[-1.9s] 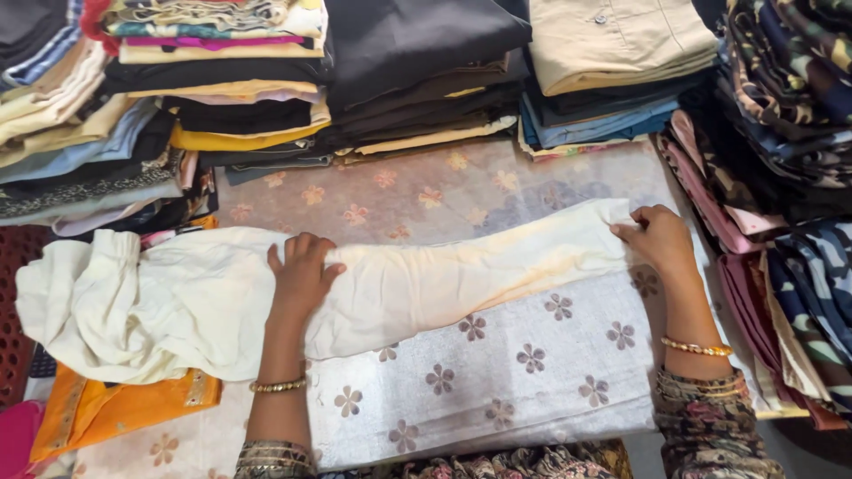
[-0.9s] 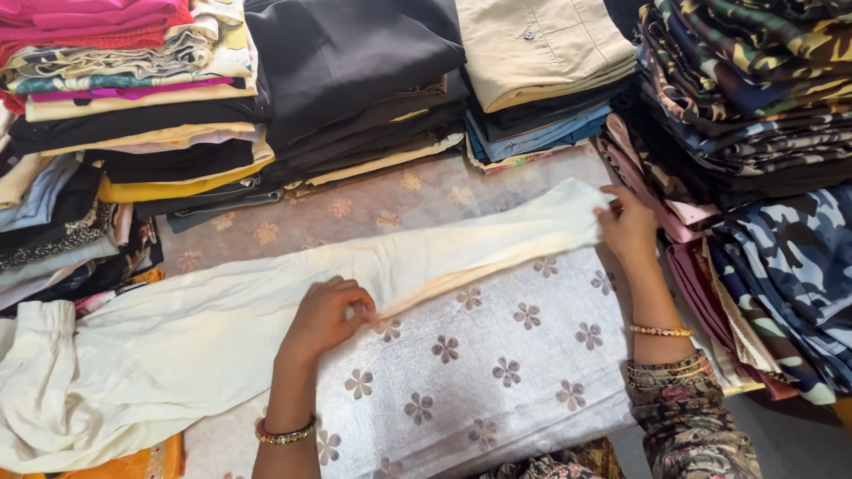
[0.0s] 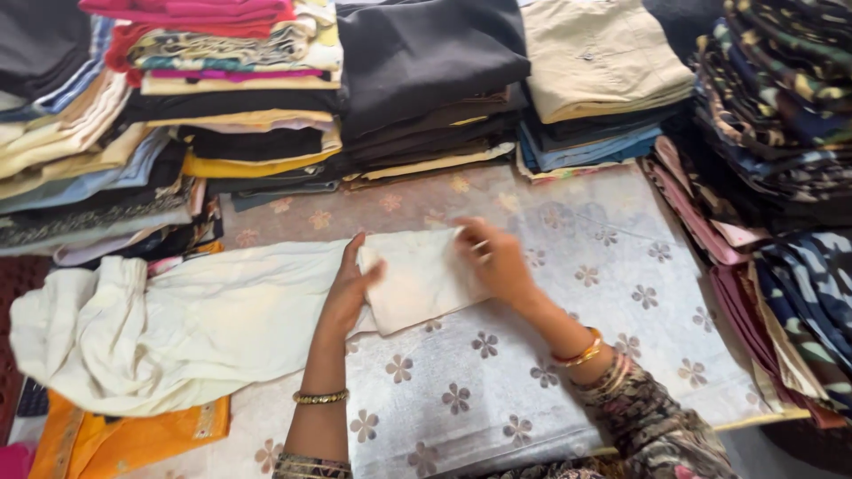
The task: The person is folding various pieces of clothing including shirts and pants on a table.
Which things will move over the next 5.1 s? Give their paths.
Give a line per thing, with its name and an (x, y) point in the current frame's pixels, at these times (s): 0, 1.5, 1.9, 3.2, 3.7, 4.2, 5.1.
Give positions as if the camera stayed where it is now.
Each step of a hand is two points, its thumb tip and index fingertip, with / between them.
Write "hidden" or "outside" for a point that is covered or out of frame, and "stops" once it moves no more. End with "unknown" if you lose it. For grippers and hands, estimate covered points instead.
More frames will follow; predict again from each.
cream-white pants: (260, 313) (471, 272) (479, 261) (395, 303) (361, 281) (394, 283) (410, 294)
left hand: (374, 261)/(369, 236) (278, 272)/(252, 247) (300, 266)/(277, 252) unknown
right hand: (459, 249)/(455, 223) (569, 216)/(575, 194) (341, 248)/(344, 220) (638, 215)/(659, 188) (643, 227)/(669, 200) (635, 222)/(672, 199) (669, 244)/(678, 221)

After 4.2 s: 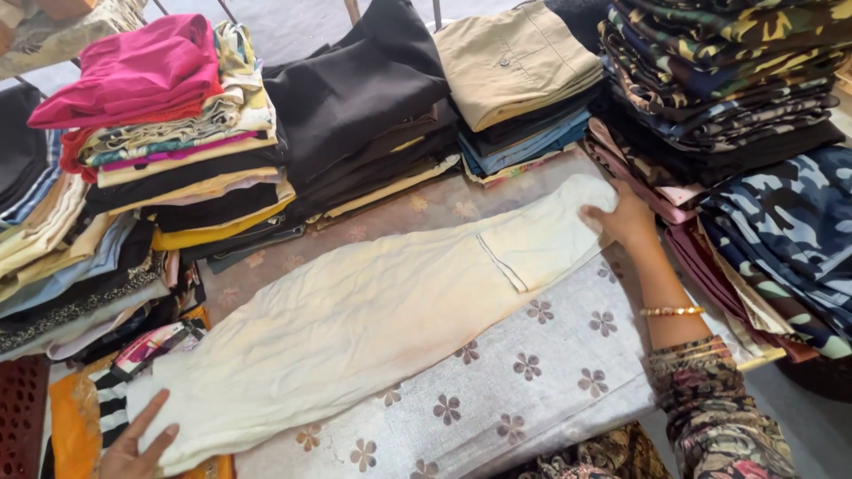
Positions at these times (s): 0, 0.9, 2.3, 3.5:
left hand: (177, 426)/(167, 392) (186, 420)/(165, 395) (335, 334)/(318, 283) (532, 222)/(526, 219)
right hand: (586, 209)/(615, 180) (617, 223)/(619, 200) (562, 219)/(556, 204) (528, 264)/(521, 201)

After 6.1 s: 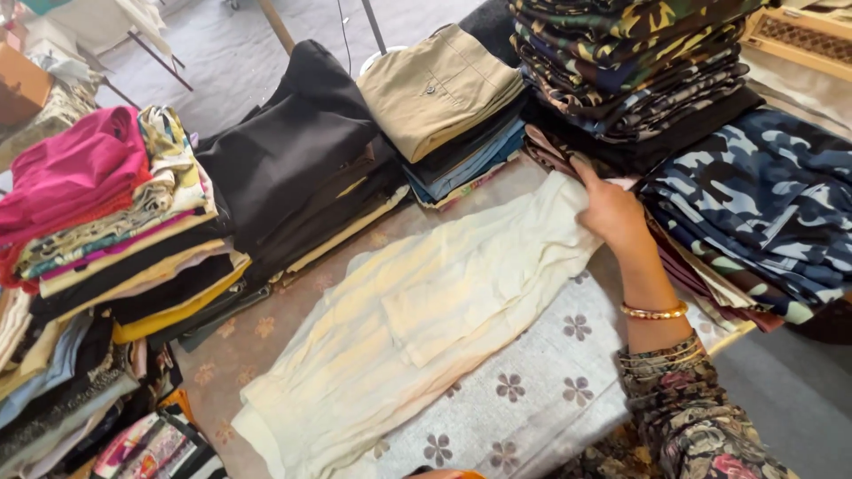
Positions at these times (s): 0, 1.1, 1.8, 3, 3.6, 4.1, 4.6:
cream-white pants: (423, 315) (440, 324) (420, 329) (414, 338) (420, 337) (409, 336) (399, 346)
right hand: (577, 224)/(571, 163) (470, 283)/(462, 239) (474, 284)/(459, 250) (453, 309)/(441, 294) (366, 444)/(357, 425) (361, 430)/(346, 416) (500, 243)/(488, 234)

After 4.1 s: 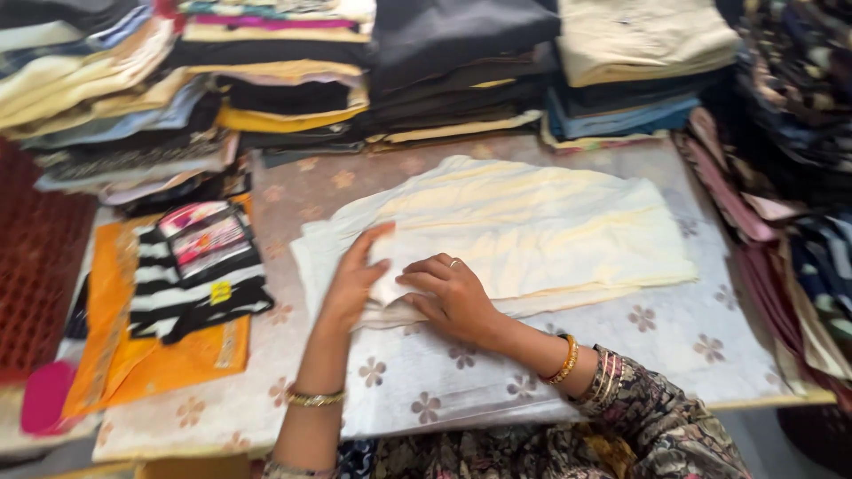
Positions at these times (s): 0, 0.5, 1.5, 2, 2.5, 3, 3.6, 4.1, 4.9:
cream-white pants: (493, 239) (470, 246) (474, 237) (449, 242) (460, 239) (465, 235) (467, 237) (471, 235) (473, 244)
left hand: (392, 266)/(388, 223) (335, 282)/(333, 247) (428, 253)/(424, 218) (634, 174)/(621, 164) (625, 160)/(614, 165) (625, 151)/(623, 149) (608, 175)/(599, 169) (518, 226)/(522, 219) (373, 279)/(353, 265)
right hand: (414, 297)/(406, 279) (618, 200)/(611, 185) (673, 252)/(667, 228) (659, 268)/(663, 255) (664, 276)/(671, 269) (667, 273)/(675, 264) (662, 258)/(672, 247) (667, 256)/(675, 243) (592, 202)/(591, 187)

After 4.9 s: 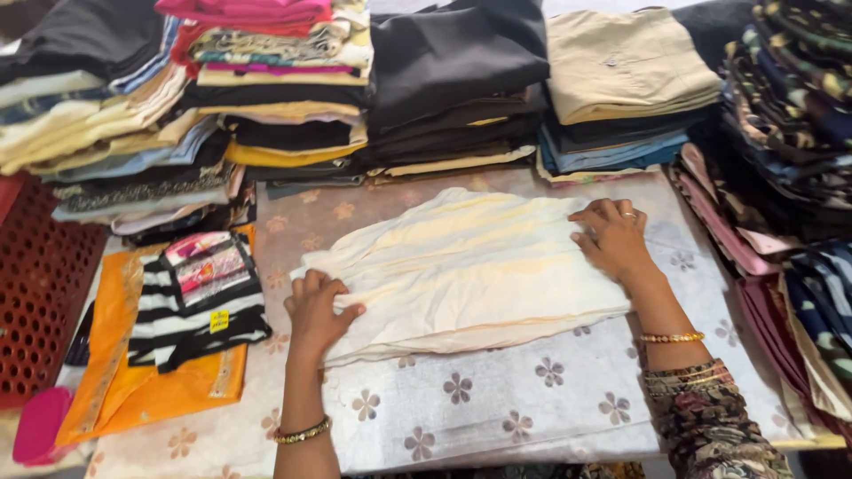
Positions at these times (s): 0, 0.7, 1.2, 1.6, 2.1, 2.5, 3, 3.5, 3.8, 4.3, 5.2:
left hand: (363, 310)/(344, 296) (352, 310)/(336, 283) (351, 316)/(334, 296) (329, 304)/(319, 292) (338, 321)/(334, 275) (321, 316)/(326, 273) (413, 286)/(413, 256) (424, 259)/(418, 237) (456, 193)/(448, 175) (441, 175)/(434, 170) (416, 201)/(413, 189)
right hand: (574, 238)/(573, 224) (583, 239)/(594, 224) (587, 236)/(594, 227) (583, 234)/(588, 224) (585, 233)/(590, 223) (587, 227)/(593, 219) (472, 297)/(462, 259) (552, 251)/(560, 215) (539, 253)/(542, 216) (533, 256)/(530, 226) (525, 263)/(526, 228)

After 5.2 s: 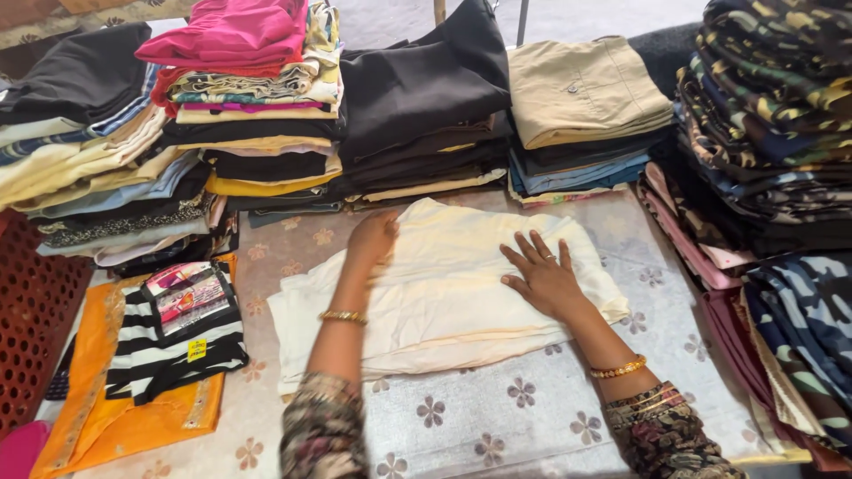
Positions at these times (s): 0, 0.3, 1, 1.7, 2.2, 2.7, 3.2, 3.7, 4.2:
cream-white pants: (446, 290) (453, 286) (453, 308) (454, 303) (456, 305) (469, 302) (403, 312) (372, 310) (373, 320)
left hand: (397, 225)/(394, 213) (427, 214)/(418, 202) (435, 288)/(439, 263) (445, 289)/(439, 287) (429, 293)/(436, 279) (444, 297)/(433, 259) (431, 297)/(416, 260) (282, 294)/(285, 280) (306, 322)/(301, 285)
right hand: (503, 280)/(503, 246) (508, 277)/(508, 244) (515, 266)/(511, 258) (484, 291)/(475, 283) (498, 282)/(496, 249) (582, 268)/(605, 230) (401, 278)/(387, 228) (302, 348)/(288, 300) (436, 241)/(432, 235)

